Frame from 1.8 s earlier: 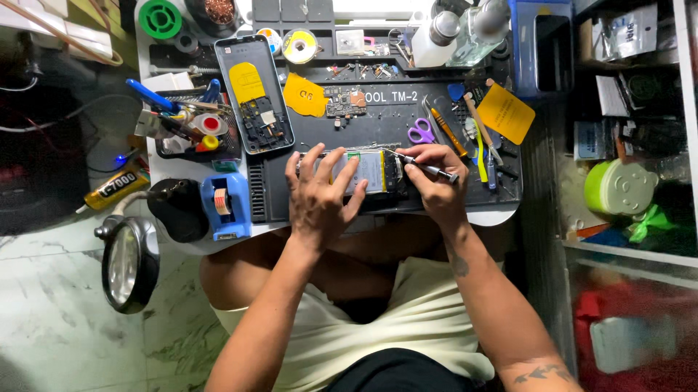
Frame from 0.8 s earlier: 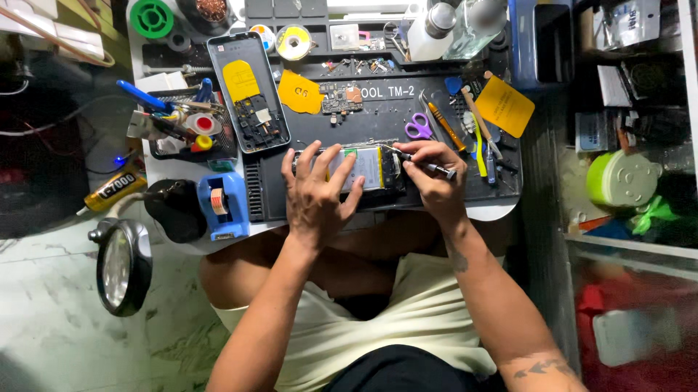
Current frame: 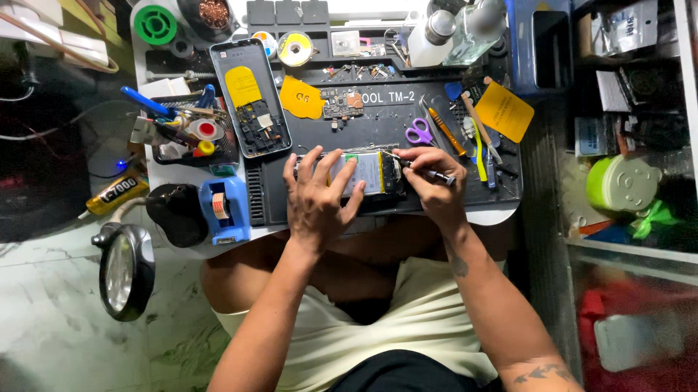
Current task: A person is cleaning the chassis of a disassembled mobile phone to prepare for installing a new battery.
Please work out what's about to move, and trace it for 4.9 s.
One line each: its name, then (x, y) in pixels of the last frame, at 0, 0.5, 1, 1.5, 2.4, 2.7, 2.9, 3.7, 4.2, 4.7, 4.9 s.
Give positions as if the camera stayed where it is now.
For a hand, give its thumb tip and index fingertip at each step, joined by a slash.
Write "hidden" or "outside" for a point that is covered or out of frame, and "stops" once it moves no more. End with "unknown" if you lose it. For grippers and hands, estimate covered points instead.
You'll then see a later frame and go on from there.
silver precision screwdriver: (422, 170) (421, 168) (422, 168) (423, 168) (420, 165) (422, 159) (420, 151) (406, 135) (392, 140) stops
right hand: (399, 167)/(410, 171) (400, 166)/(411, 169) (401, 165)/(412, 168) (401, 163)/(411, 166) (401, 160)/(409, 163) (400, 156)/(407, 157) (398, 151)/(403, 151) (399, 133)/(404, 107) (390, 127)/(382, 123) (390, 128)/(373, 120) (390, 129)/(374, 120)

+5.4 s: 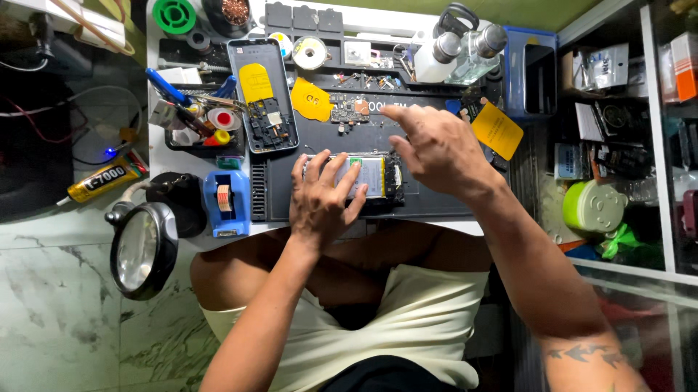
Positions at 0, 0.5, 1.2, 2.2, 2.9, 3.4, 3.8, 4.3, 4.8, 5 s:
left hand: (364, 185)/(358, 165) (366, 186)/(360, 166) (364, 186)/(358, 166) (364, 185)/(358, 165) (383, 210)/(383, 182) (372, 206)/(386, 181) (374, 208)/(384, 181) (363, 201)/(385, 181) stops
right hand: (394, 134)/(381, 114) (398, 137)/(385, 127) (403, 136)/(383, 125) (399, 139)/(385, 128) (398, 141)/(389, 136) (401, 142)/(389, 135) (398, 143)/(377, 125) (401, 145)/(396, 134) (401, 143)/(392, 133) (397, 146)/(391, 137)

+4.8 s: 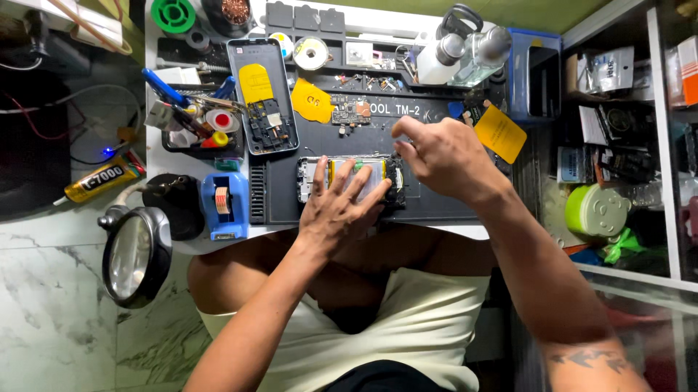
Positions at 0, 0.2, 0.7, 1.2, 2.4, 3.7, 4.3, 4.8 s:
silver precision screwdriver: (400, 144) (400, 145) (402, 145) (396, 146) (445, 122) (449, 143) (432, 165) (432, 168)
right hand: (402, 145)/(393, 135) (399, 148)/(392, 139) (404, 150)/(388, 137) (400, 153)/(380, 138) (419, 129)/(426, 117) (416, 148)/(425, 141) (403, 167)/(416, 161) (402, 170)/(415, 166)

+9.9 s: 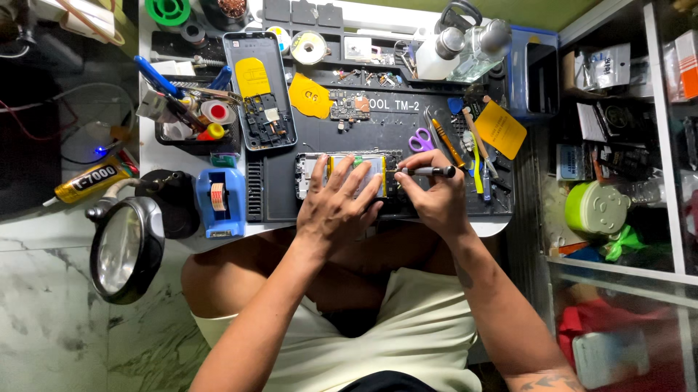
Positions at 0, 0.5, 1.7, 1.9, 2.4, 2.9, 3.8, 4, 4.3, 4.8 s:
silver precision screwdriver: (424, 171) (418, 157) hidden hidden hidden hidden hidden hidden hidden hidden
right hand: (397, 172)/(409, 168) (398, 166)/(457, 115) (406, 155)/(382, 140) (411, 144)/(393, 127) (403, 146)/(387, 137) (395, 156)/(382, 137) (401, 151)/(393, 154) (399, 152)/(393, 158) (397, 153)/(394, 152) (397, 159)/(392, 153)

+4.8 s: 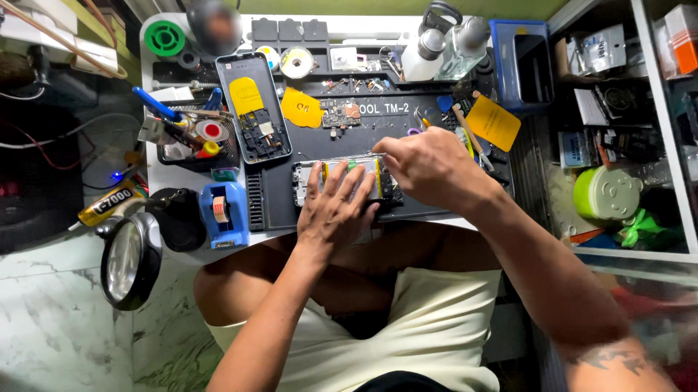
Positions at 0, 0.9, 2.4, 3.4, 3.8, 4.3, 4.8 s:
silver precision screwdriver: hidden hidden (431, 114) (429, 161) stops
right hand: (384, 158)/(380, 153) (377, 152)/(378, 150) (408, 114)/(408, 116) (410, 159)/(408, 162) (402, 162)/(414, 159) stops

